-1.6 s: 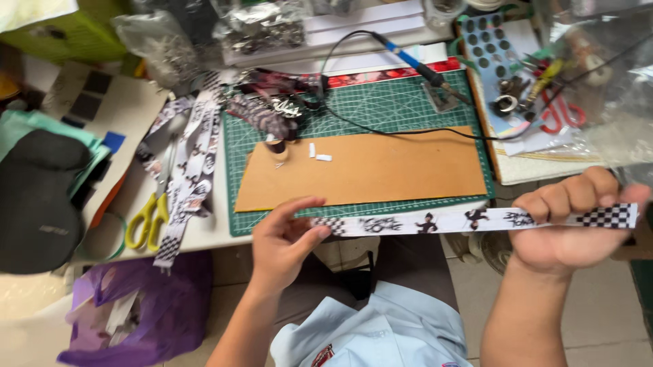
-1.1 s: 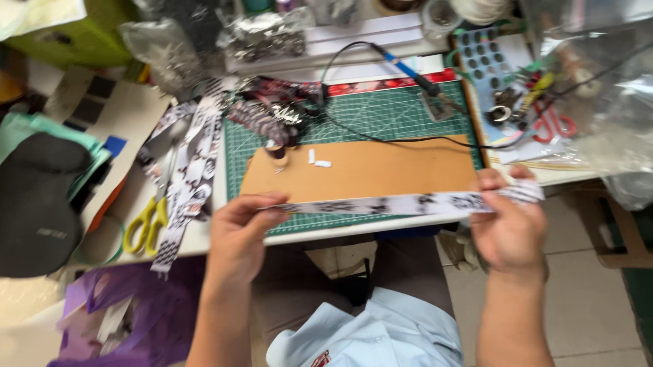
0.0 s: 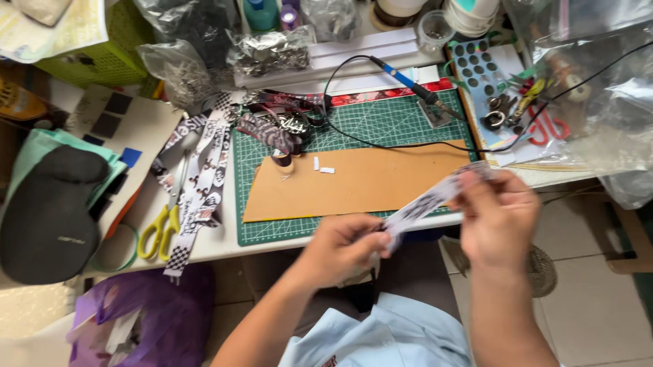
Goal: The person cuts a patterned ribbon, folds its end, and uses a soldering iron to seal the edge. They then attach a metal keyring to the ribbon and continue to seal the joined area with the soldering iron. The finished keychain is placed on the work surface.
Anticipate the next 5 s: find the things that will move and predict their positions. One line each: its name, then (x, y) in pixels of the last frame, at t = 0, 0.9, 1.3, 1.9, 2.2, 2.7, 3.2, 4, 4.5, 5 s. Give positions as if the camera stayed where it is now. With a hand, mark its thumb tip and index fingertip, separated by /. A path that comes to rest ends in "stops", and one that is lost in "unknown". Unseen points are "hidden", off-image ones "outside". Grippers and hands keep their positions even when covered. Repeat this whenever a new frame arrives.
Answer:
white printed ribbon with checkered ends: (428, 202) (452, 249) (465, 195) (477, 223) (473, 242) (480, 235) (495, 230) (473, 213) (429, 247) (414, 189)
left hand: (386, 239)/(390, 238) (435, 282)/(432, 250) (359, 218)/(362, 219) (345, 243)/(359, 234) (346, 242)/(345, 245) (327, 240)/(328, 242) (362, 260)/(356, 255) (342, 244)/(348, 233) (324, 259)/(330, 254) (294, 208)/(297, 208)
right hand: (474, 179)/(481, 178) (482, 231)/(483, 222) (578, 173)/(569, 167) (580, 179)/(583, 185) (578, 195)/(569, 206) (637, 211)/(619, 230) (622, 181)/(616, 204) (597, 179)/(591, 178) (513, 183)/(493, 196) (522, 174)/(523, 180)

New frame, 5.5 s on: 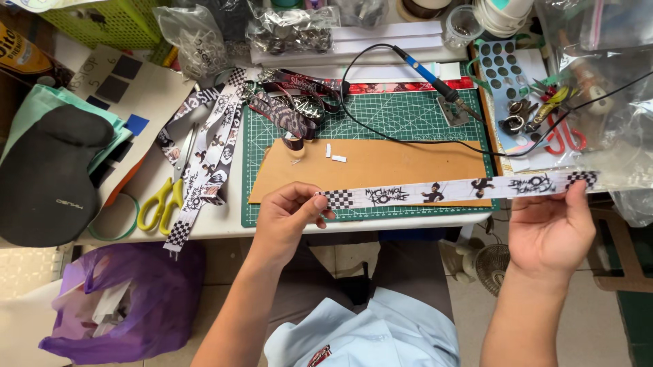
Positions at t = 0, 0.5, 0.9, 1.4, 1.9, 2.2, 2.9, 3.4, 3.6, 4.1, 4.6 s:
white printed ribbon with checkered ends: (456, 190) (419, 266) (437, 239) (406, 193) (403, 182) (375, 171) (418, 226) (415, 240) (407, 236) (411, 238) (411, 243)
yellow-handled scissors: (173, 185) (173, 185) (173, 185) (173, 185) (173, 185) (173, 185) (173, 185) (173, 185) (173, 185) (179, 184) (160, 182)
left hand: (322, 200)/(323, 198) (392, 242)/(393, 237) (388, 206)/(386, 185) (353, 174)/(359, 170) (349, 158)/(355, 162) (341, 154)/(345, 156) (408, 211)/(413, 197) (402, 205)/(407, 176) (394, 204)/(395, 179) (172, 210)/(155, 204) (154, 208)/(136, 196)
right hand: (577, 184)/(565, 182) (456, 199)/(437, 192) (421, 211)/(403, 226) (448, 216)/(447, 201) (450, 200)/(450, 186) (467, 193)/(472, 179) (408, 223)/(396, 223) (415, 215)/(401, 214) (405, 210)/(394, 209) (405, 184)/(393, 186) (402, 190)/(390, 194)

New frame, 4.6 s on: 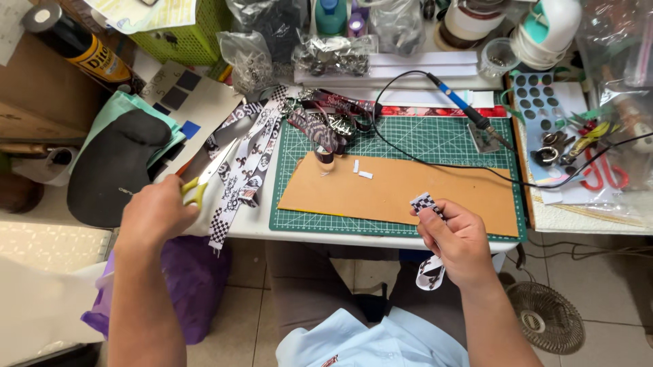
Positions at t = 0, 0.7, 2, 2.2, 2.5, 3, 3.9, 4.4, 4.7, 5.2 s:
white printed ribbon with checkered ends: (431, 265) (431, 263) (437, 266) (436, 264) (439, 263) (452, 244) (493, 253) (503, 247) (498, 229) (508, 226)
yellow-handled scissors: (202, 181) (372, 252) (384, 260) (381, 258) (311, 220) (207, 184) (214, 180) stops
blue and black soldering iron: (469, 110) (469, 110) (469, 110) (469, 110) (469, 110) (469, 110) (466, 112) (467, 117) (473, 143) (476, 154)
left hand: (194, 205)/(180, 192) (355, 280)/(354, 243) (371, 295)/(370, 267) (375, 291)/(372, 266) (330, 256)/(315, 221) (209, 203)/(198, 185) (434, 127)/(455, 108) (445, 127)/(449, 112) (445, 156)/(452, 140) (459, 173)/(466, 155)
right hand: (426, 211)/(414, 214) (426, 233)/(416, 232) (423, 244)/(413, 242) (421, 235)/(411, 234) (424, 217)/(416, 214) (450, 222)/(444, 211) (503, 221)/(501, 212) (517, 215)/(519, 209) (512, 197)/(506, 195) (538, 189)/(535, 188)

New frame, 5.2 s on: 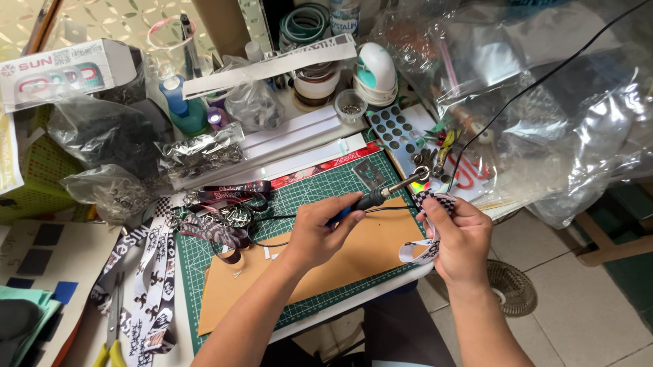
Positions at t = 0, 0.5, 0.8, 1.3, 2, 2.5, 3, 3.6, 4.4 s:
white printed ribbon with checkered ends: (423, 245) (425, 245) (427, 246) (427, 244) (425, 254) (422, 267) (427, 266) (428, 265) (432, 262)
blue and black soldering iron: (362, 203) (366, 209) (365, 206) (368, 213) (369, 213) (368, 215) stops
left hand: (362, 215)/(361, 198) (366, 218)/(369, 201) (358, 211)/(368, 205) (364, 215)/(373, 215) (363, 216)/(370, 219) (369, 223)/(374, 209) stops
right hand: (430, 203)/(428, 203) (432, 204)/(430, 204) (431, 204)/(431, 204) (428, 203)/(427, 202) (422, 212)/(420, 210) (423, 218)/(419, 221) (431, 216)/(428, 219) (434, 213)/(431, 215) (440, 208)/(442, 219)

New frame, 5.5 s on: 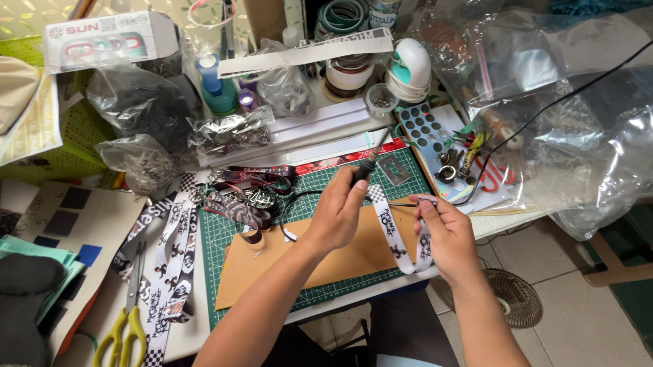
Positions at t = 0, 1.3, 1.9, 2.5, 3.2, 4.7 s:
blue and black soldering iron: (360, 172) (388, 207) stops
left hand: (370, 185)/(366, 180) (387, 219)/(389, 204) stops
right hand: (422, 204)/(410, 198) (438, 216)/(436, 210) (437, 218)/(433, 213) (436, 218)/(432, 215) (441, 217)/(436, 216) (443, 212)/(440, 206)

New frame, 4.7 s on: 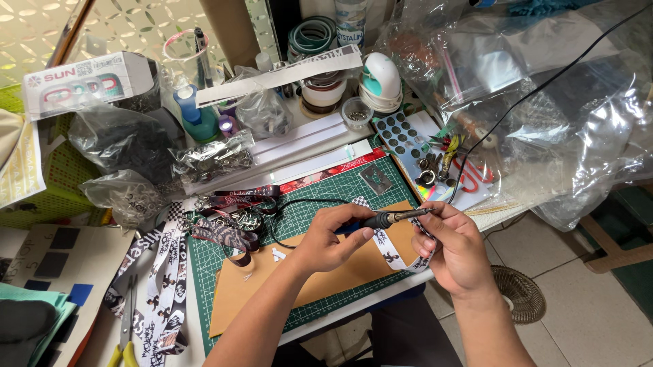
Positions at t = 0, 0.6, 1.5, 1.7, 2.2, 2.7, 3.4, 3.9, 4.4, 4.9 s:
white printed ribbon with checkered ends: (398, 262) (396, 262) (405, 271) (406, 276) (404, 277) (402, 272) (395, 276) (319, 274) (325, 279) (319, 234)
blue and black soldering iron: (371, 222) (367, 220) (352, 163) (350, 166) (354, 171) stops
left hand: (371, 233)/(373, 218) (365, 227)/(369, 214) (346, 174)/(362, 161) (343, 173)/(357, 165) (380, 197)/(383, 182) (363, 219)/(350, 207) (380, 265)/(386, 256) (300, 266)/(287, 233) (299, 275)/(268, 242) (263, 224)/(261, 210)
right hand: (428, 216)/(424, 211) (429, 211)/(426, 207) (442, 253)/(440, 240) (445, 259)/(446, 249) (429, 253)/(437, 238) (440, 248)/(445, 233) (394, 255)/(397, 239) (321, 271)/(318, 251) (333, 282)/(328, 270) (355, 234)/(351, 225)

